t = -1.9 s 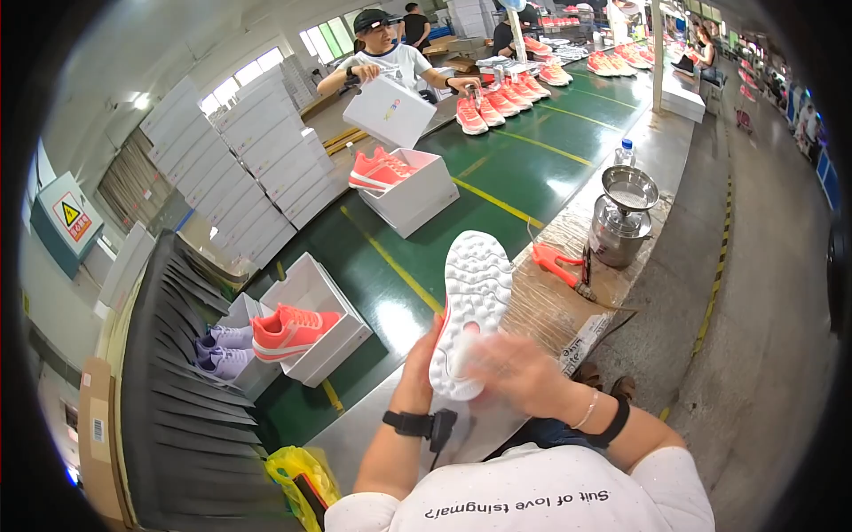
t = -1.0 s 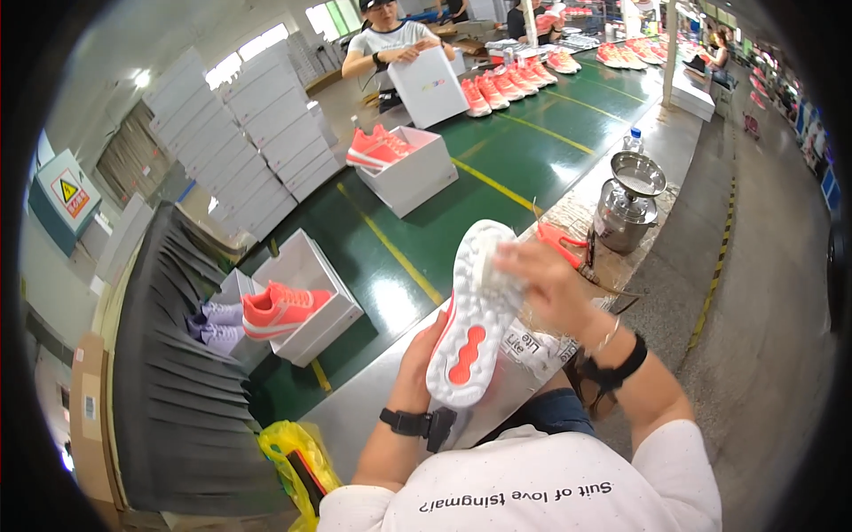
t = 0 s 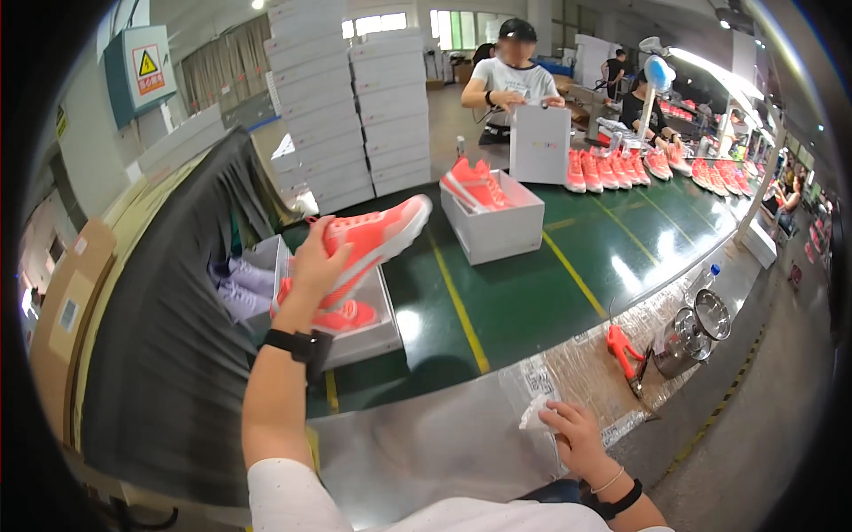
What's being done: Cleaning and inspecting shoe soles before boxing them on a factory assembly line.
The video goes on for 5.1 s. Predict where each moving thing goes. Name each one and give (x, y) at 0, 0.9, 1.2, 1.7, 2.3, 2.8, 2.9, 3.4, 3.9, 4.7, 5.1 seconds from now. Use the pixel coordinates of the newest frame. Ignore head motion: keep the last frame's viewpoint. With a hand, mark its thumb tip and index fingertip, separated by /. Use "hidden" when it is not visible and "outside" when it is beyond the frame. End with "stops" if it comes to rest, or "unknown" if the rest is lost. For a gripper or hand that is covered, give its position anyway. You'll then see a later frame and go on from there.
white cleaning cloth: (537, 414) (541, 406) (564, 395) (588, 407) (582, 391) (596, 392) (599, 390) (595, 394) stops
coral sneaker with white sole: (366, 242) (331, 277) (264, 268) stops
white shoebox: (349, 319) (349, 319) (338, 299) (323, 283) (290, 292) stops
left hand: (346, 248)/(329, 218) (342, 295)/(330, 273) (366, 352)/(347, 318) (360, 336)/(340, 305) (496, 427)/(483, 392) unknown
right hand: (563, 433)/(545, 415) (561, 424)/(549, 404) (567, 412)/(569, 389) (594, 407)/(586, 397) (584, 396)/(588, 381) (609, 387)/(593, 383) (612, 386)/(592, 383) (605, 396)/(590, 390) stops

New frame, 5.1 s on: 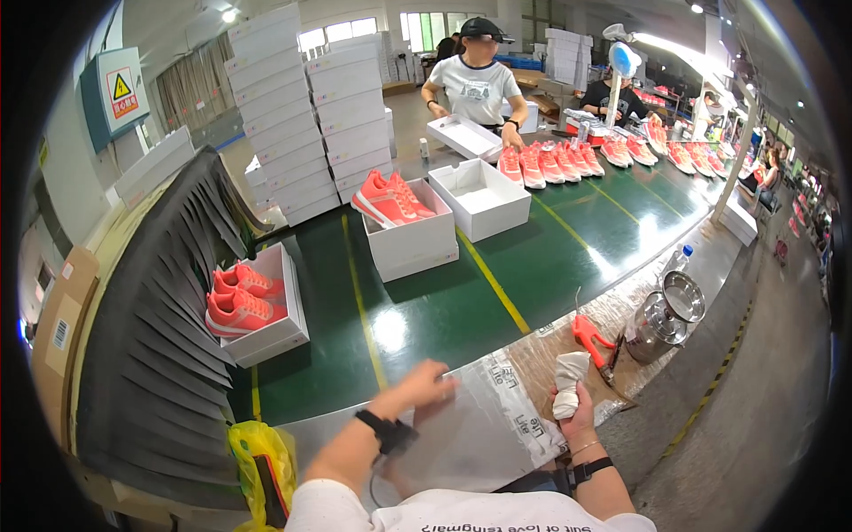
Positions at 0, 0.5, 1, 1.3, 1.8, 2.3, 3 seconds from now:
white cleaning cloth: (568, 382) (575, 396) (575, 394) (576, 387) (564, 384) (486, 363) (557, 285)
white shoebox: (410, 231) (410, 220) (406, 236) (402, 282) stops
coral sneaker with white sole: (381, 201) (381, 201) (377, 210) (364, 226) (382, 244) (525, 374) (502, 389)
coral sneaker with white sole: (406, 196) (406, 196) (399, 208) (402, 252) stops
left hand: (457, 388)/(447, 375) (407, 247)/(399, 223) (412, 283)/(403, 272) (404, 282)/(396, 256) (382, 264)/(359, 223) (458, 354)/(478, 354) (449, 377)/(470, 373)
right hand: (580, 382)/(565, 379) (586, 394)/(572, 390) (588, 390)/(572, 389) (588, 384)/(574, 384) (574, 384)/(565, 377) (504, 383)/(490, 364) (577, 304)/(568, 272)

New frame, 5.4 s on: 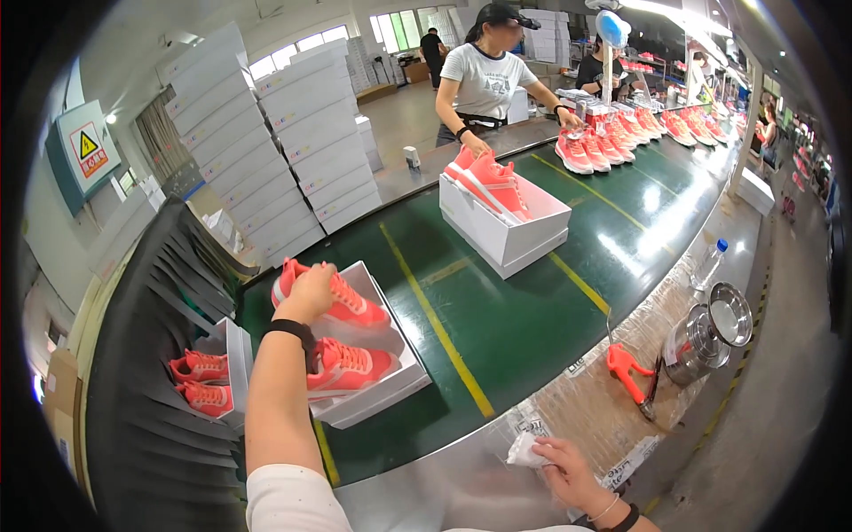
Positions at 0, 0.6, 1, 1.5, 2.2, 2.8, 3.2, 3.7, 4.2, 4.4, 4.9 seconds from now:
white cleaning cloth: (527, 451) (505, 460) (512, 403) (586, 366) (466, 495) (533, 477) (519, 463) (581, 433) (602, 424) (590, 426) (579, 439)
white shoebox: (363, 350) (363, 350) (363, 350) (363, 350) (363, 350) (363, 350) (363, 350) (316, 366) (290, 344) (269, 355) (269, 355)
coral sneaker with white sole: (339, 298) (491, 400) (515, 477) (526, 496) (485, 459) (246, 324) (294, 350) (252, 342) stops
white shoebox: (506, 223) (506, 223) (506, 223) (506, 223) (506, 223) (506, 223) (506, 223) (506, 223) (506, 223) (506, 223) (487, 233)
left hand: (330, 295)/(330, 271) (429, 371)/(455, 369) (476, 431)/(502, 422) (474, 451)/(502, 438) (432, 409)/(470, 397) (265, 305)/(250, 286) (314, 339)/(305, 334) (355, 411)/(353, 376) (323, 383)/(313, 343) (404, 337)/(395, 293) (470, 271)/(464, 251)
right hand: (549, 469)/(535, 451) (544, 481)/(522, 473) (536, 450)/(504, 441) (618, 390)/(602, 368) (517, 505)/(474, 506) (563, 491)/(542, 476) (548, 479)/(529, 463) (584, 441)/(591, 408) (608, 430)/(608, 405) (596, 433)/(598, 408) (586, 453)/(591, 428)

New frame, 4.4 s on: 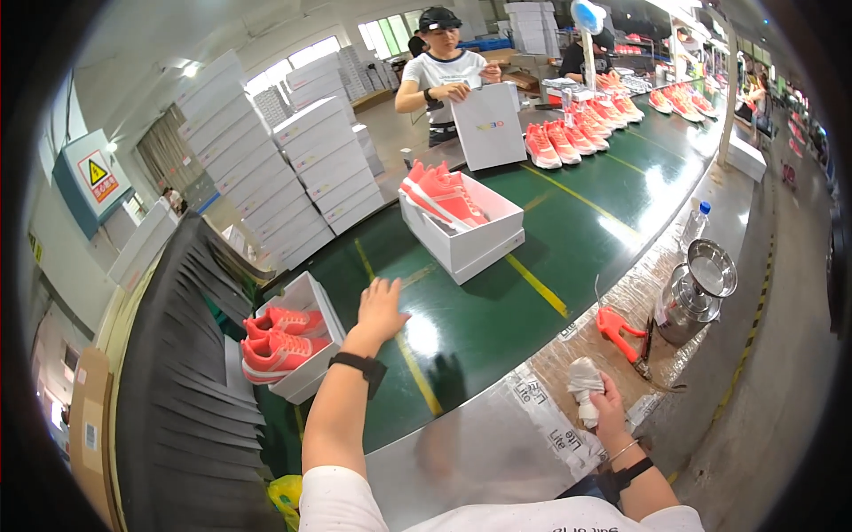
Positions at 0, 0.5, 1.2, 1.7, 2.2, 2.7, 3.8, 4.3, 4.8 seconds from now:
white shoebox: (465, 227) (458, 227) (459, 233) (405, 302) (396, 305) (404, 291) (391, 297) (369, 330) (369, 330)
coral sneaker with white sole: (437, 199) (437, 199) (431, 222) (384, 296) (378, 302) (381, 294) (375, 296) (372, 306) (370, 283)
coral sneaker with white sole: (458, 193) (458, 193) (441, 203) (395, 264) (385, 269) (377, 259) (366, 267) (339, 293) (339, 293)
left hand: (405, 319)/(394, 280) (461, 257)/(454, 239) (462, 265)/(461, 264) (407, 360)/(391, 351) (410, 365)/(395, 359) (429, 345)/(414, 342) (420, 347)/(404, 339) (374, 311)/(372, 271) (354, 284)/(338, 262)
right hand: (591, 395)/(591, 371) (582, 413)/(585, 389) (585, 408)/(585, 387) (586, 403)/(586, 382) (586, 399)/(586, 382) (587, 405)/(586, 385) (589, 399)/(588, 378) (590, 401)/(587, 382) (589, 387)/(588, 366)

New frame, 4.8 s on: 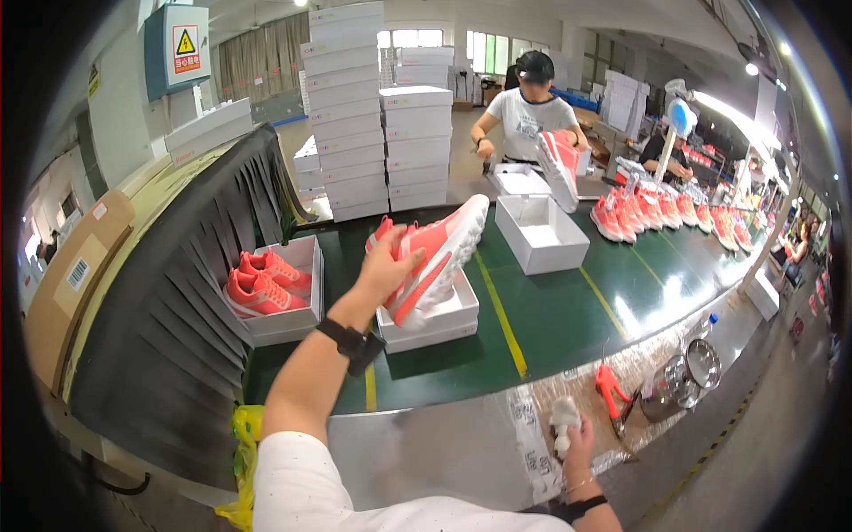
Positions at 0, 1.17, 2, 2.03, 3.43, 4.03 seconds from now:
white cleaning cloth: (564, 423) (588, 324) (470, 458) (476, 457) (519, 422) (493, 393)
coral sneaker with white sole: (434, 259) (505, 409) (467, 349) (453, 337) (346, 302) (346, 302)
coral sneaker with white sole: (386, 237) (386, 237) (386, 237) (386, 237) (382, 269) (493, 328)
left hand: (424, 253)/(415, 229) (481, 399)/(500, 399) (434, 334)/(451, 331) (421, 324)/(435, 320) (366, 261)/(362, 255) (456, 319)/(479, 329)
right hand: (569, 429)/(574, 411) (601, 352)/(600, 318) (500, 470)/(472, 459) (505, 473)/(478, 463) (535, 444)/(528, 422) (513, 425)/(497, 406)

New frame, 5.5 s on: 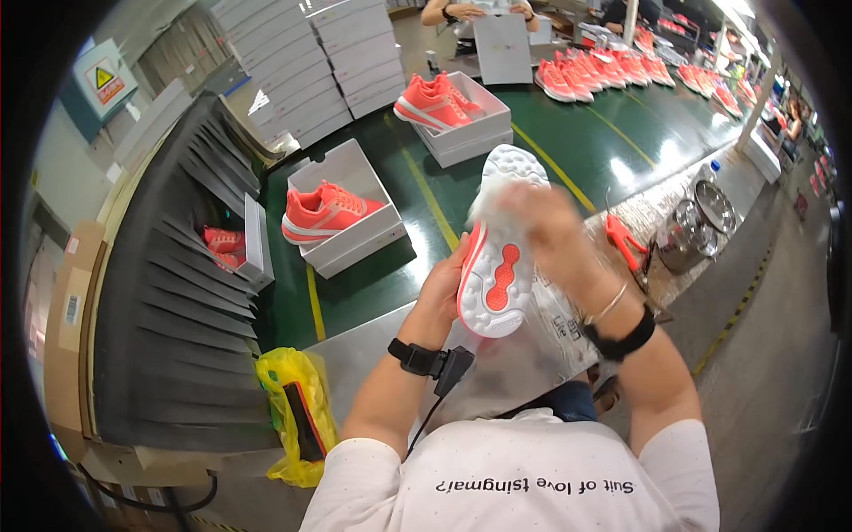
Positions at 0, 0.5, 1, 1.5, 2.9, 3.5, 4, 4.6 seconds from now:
white cleaning cloth: (490, 202) (529, 302) (536, 283) (580, 275) (602, 289) (602, 289) (602, 289) (544, 258)
coral sneaker with white sole: (502, 242) (303, 140) (303, 182) (278, 191) stops
white shoebox: (463, 122) (463, 122) (463, 122) (463, 122) (426, 125) (417, 171) (419, 182) (419, 182)
coral sneaker with white sole: (429, 106) (429, 106) (429, 106) (429, 106) (429, 106) (395, 198) (392, 208) (470, 236)
left hand: (461, 236)/(492, 240) (299, 148)/(287, 147) (328, 177)/(319, 171) (491, 339)/(477, 307) (430, 167)/(417, 147) (432, 251)/(423, 236) (393, 216)/(395, 179) (442, 230)/(470, 231)
right hand: (532, 233)/(502, 202) (556, 323)/(535, 301) (556, 301)/(548, 279) (596, 291)/(587, 266) (549, 341)/(549, 313) (543, 343)/(546, 313) (558, 325)/(561, 294) (566, 295)/(552, 262)

